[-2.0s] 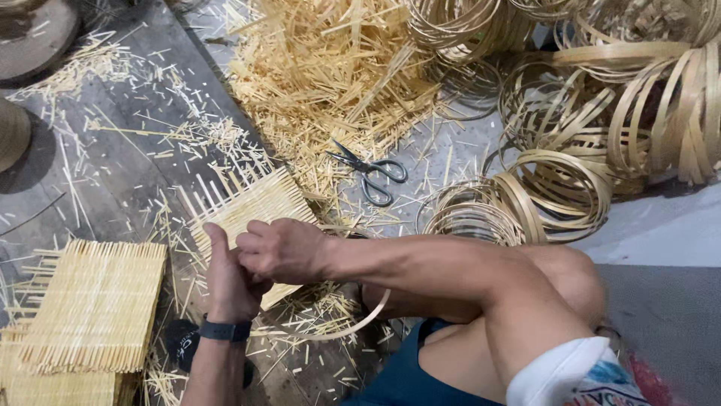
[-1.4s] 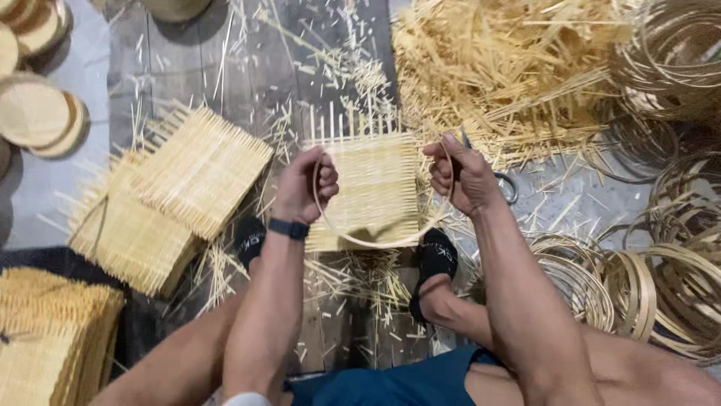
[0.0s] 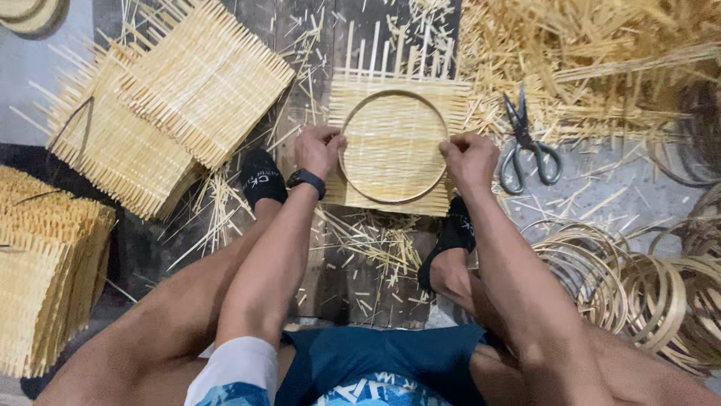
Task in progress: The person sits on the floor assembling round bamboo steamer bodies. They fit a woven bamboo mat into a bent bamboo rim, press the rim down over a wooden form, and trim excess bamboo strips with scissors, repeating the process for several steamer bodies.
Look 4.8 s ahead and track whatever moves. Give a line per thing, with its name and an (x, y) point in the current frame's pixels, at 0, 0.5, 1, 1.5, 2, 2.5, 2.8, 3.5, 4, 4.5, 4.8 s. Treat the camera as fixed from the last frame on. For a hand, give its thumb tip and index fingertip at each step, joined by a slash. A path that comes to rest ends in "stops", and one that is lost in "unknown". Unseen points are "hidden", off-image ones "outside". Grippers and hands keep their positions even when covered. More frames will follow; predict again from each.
black metal scissors: (526, 144) (526, 144) (526, 144) (526, 144) (526, 144) (526, 144) (526, 144) (521, 144) (515, 177) (474, 169) (456, 179)
left hand: (342, 138)/(337, 131) (341, 137)/(336, 133) (340, 142)/(336, 135) (396, 92)/(398, 92) (394, 97)/(394, 98) (397, 98)/(388, 110) (397, 101)/(390, 101) (377, 205)/(375, 165) (414, 177)/(393, 118) (402, 177)/(412, 117) (413, 182)/(387, 126)
right hand: (445, 145)/(452, 140) (444, 145)/(451, 142) (443, 146)/(451, 144) (362, 200)/(366, 158) (411, 101)/(411, 92) (429, 105)/(431, 125) (451, 96)/(446, 103) (507, 177)/(536, 155) (490, 203)/(496, 201) (454, 182)/(458, 196) (441, 170)/(444, 187)

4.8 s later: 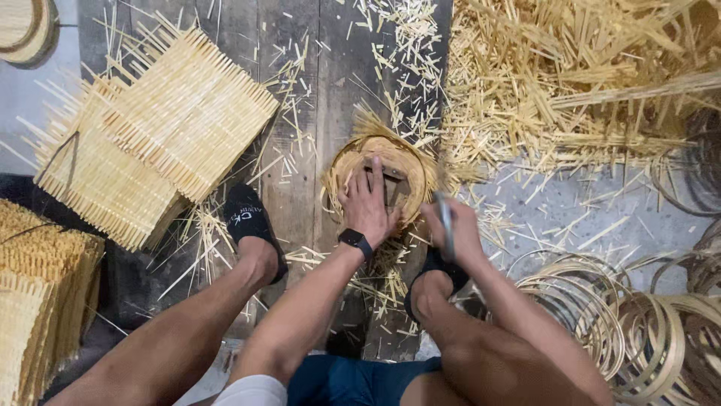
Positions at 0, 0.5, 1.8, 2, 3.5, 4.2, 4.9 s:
black metal scissors: (444, 214) (490, 201) (457, 191) (443, 182) (454, 181) stops
round wooden form with handle: (381, 183) (380, 184) (391, 197) (392, 197) (391, 194) (385, 198) (384, 196)
woven bamboo mat: (381, 178) (385, 184) (391, 199) (391, 199) (388, 195) stops
bamboo rim hoop: (381, 183) (380, 184) (391, 197) (392, 197) (391, 194) (385, 198) (384, 196)
left hand: (403, 212)/(374, 156) (382, 213)/(391, 162) (414, 224)/(405, 172) (410, 227)/(407, 175) (404, 222)/(372, 175) (369, 229)/(383, 177) (395, 231)/(396, 185)
right hand: (429, 204)/(433, 220) (460, 220)/(466, 226) (462, 205)/(482, 192) (463, 204)/(484, 194) (470, 193)/(483, 176) (481, 191)/(487, 180) (473, 184)/(478, 180)

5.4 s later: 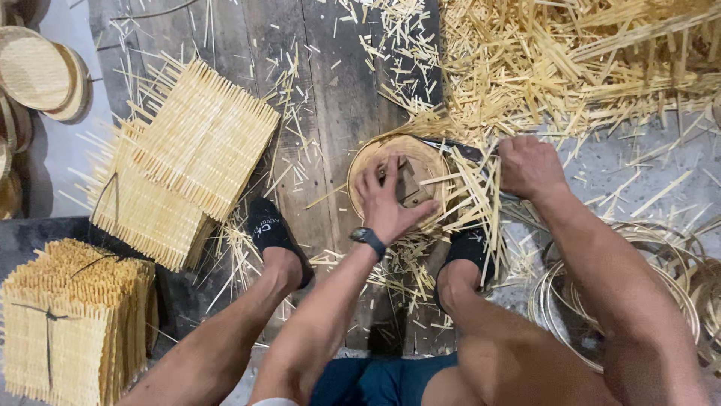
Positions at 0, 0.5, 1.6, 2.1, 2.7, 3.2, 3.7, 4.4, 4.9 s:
black metal scissors: (473, 152) (449, 142) (585, 53) (535, 145) stops
round wooden form with handle: (399, 184) (403, 183) (395, 182) (416, 195) (420, 194) (416, 185) (409, 179) (420, 142) (480, 164)
woven bamboo mat: (399, 184) hidden hidden hidden hidden hidden hidden (404, 132) (370, 184)
bamboo rim hoop: (399, 184) (403, 183) (398, 181) (417, 194) (421, 192) (416, 186) (407, 181) (406, 132) (370, 184)
left hand: (430, 208)/(398, 152) (429, 213)/(428, 158) (405, 197)/(378, 155) (411, 143)/(405, 139) (378, 171)/(370, 173) (368, 176)/(369, 171) (396, 218)/(395, 218) (390, 143)/(384, 124) (344, 203)/(347, 199)
right hand: (497, 165)/(508, 151) (498, 149)/(508, 142) (568, 68)/(609, 80) (478, 181)/(488, 164) (466, 200)/(465, 202) (468, 197)/(462, 201) (446, 201)/(445, 211) (403, 182)/(427, 150) (505, 194)/(498, 157)

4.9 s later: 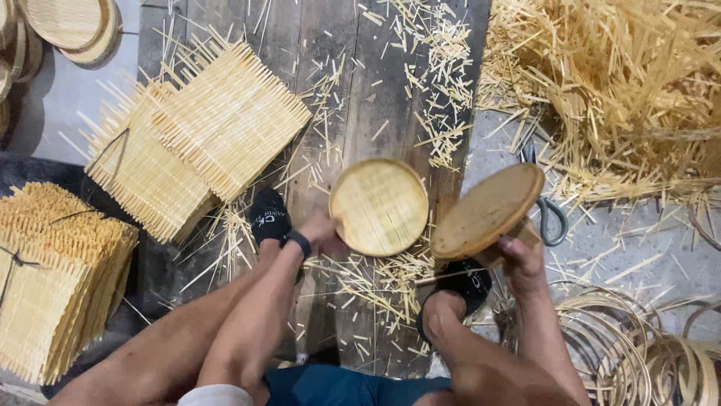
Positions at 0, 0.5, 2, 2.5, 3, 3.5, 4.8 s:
round wooden form with handle: (488, 212) (449, 203) hidden hidden hidden hidden hidden
woven bamboo mat: (380, 206) outside hidden hidden hidden hidden hidden
bamboo rim hoop: (380, 206) outside hidden hidden hidden hidden hidden
woven bamboo mat: (231, 120) (231, 120) (401, 190) (399, 199) stops
bunch of thin bamboo hoops: (586, 350) (586, 350) (586, 350) outside (690, 321) outside outside
left hand: (344, 217)/(347, 214) (416, 181)/(423, 198) (351, 187)/(346, 181) (311, 188)/(292, 173) (269, 185)/(254, 173) (275, 184)/(257, 174) (289, 163)/(269, 146)
right hand: (506, 244)/(503, 210) (489, 214)/(466, 199) (443, 205)/(454, 196) (564, 381)/(633, 331) (711, 313)/outside (569, 367)/(631, 330) outside

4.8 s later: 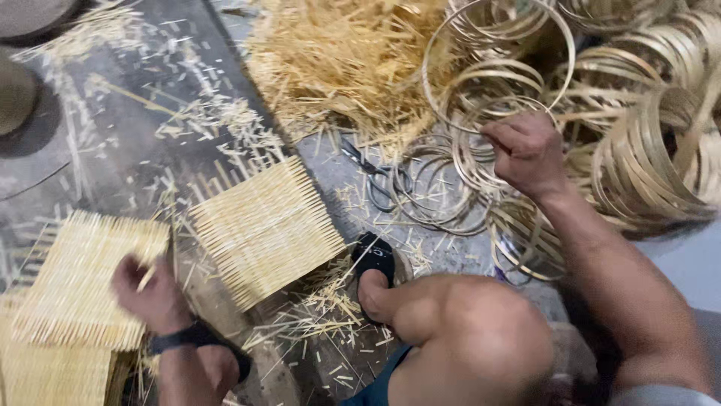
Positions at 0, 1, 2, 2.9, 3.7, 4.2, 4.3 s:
woven bamboo mat: (268, 231) (268, 231) (268, 231) (268, 231) (268, 231) (267, 205) (269, 203)
bamboo rim hoop: (498, 65) (299, 271) (227, 200) (276, 219) (279, 219) (277, 216) (277, 214)
left hand: (160, 260)/(134, 259) (183, 184)/(230, 232) (142, 200)/(154, 218) (229, 237)/(228, 238) (232, 235)/(228, 234) (249, 182)/(252, 179) (250, 184)/(253, 182)
right hand: (493, 135)/(484, 132) (228, 230)/(222, 224) (281, 154)/(278, 168) (311, 194)/(312, 188) (317, 196)/(320, 189) (275, 276)/(255, 242) (274, 277)/(255, 244)

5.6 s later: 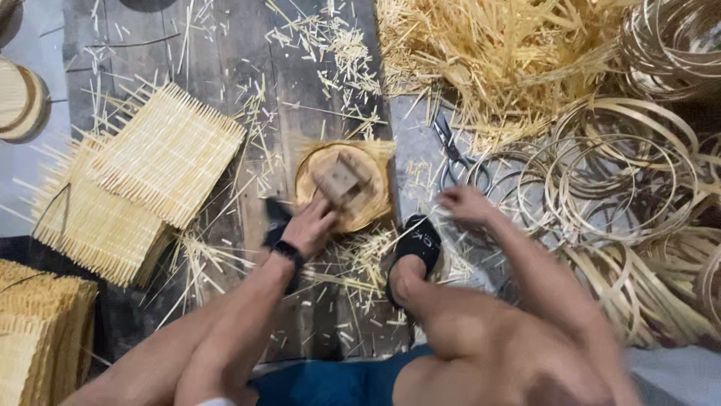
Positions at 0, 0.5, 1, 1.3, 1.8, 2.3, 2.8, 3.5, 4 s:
black metal scissors: (455, 158) (454, 160) (449, 160) (400, 192) (416, 180) (419, 171) (410, 167) (400, 160) (400, 158)
round wooden form with handle: (341, 184) (342, 180) (343, 185) (346, 182) (355, 184) stops
woven bamboo mat: (344, 180) (343, 178) (346, 183) (346, 178) (357, 182) (355, 188) (354, 183) (359, 182) (352, 185)
bamboo rim hoop: (341, 186) (342, 181) (343, 185) (346, 182) (355, 184) stops
left hand: (330, 227)/(336, 216) (368, 191)/(333, 161) (365, 210)/(359, 165) (366, 198)/(326, 157) (380, 204)/(339, 158) (366, 216)/(352, 160) (383, 211)/(350, 160) (360, 217)/(372, 163) (383, 202)/(363, 170)
right hand: (439, 202)/(438, 199) (455, 189)/(477, 171) (431, 194)/(438, 201) (388, 201)/(398, 213) (434, 193)/(448, 183) (431, 182)/(445, 170) (429, 182)/(444, 165) (427, 176)/(441, 159) (428, 169)/(434, 158)

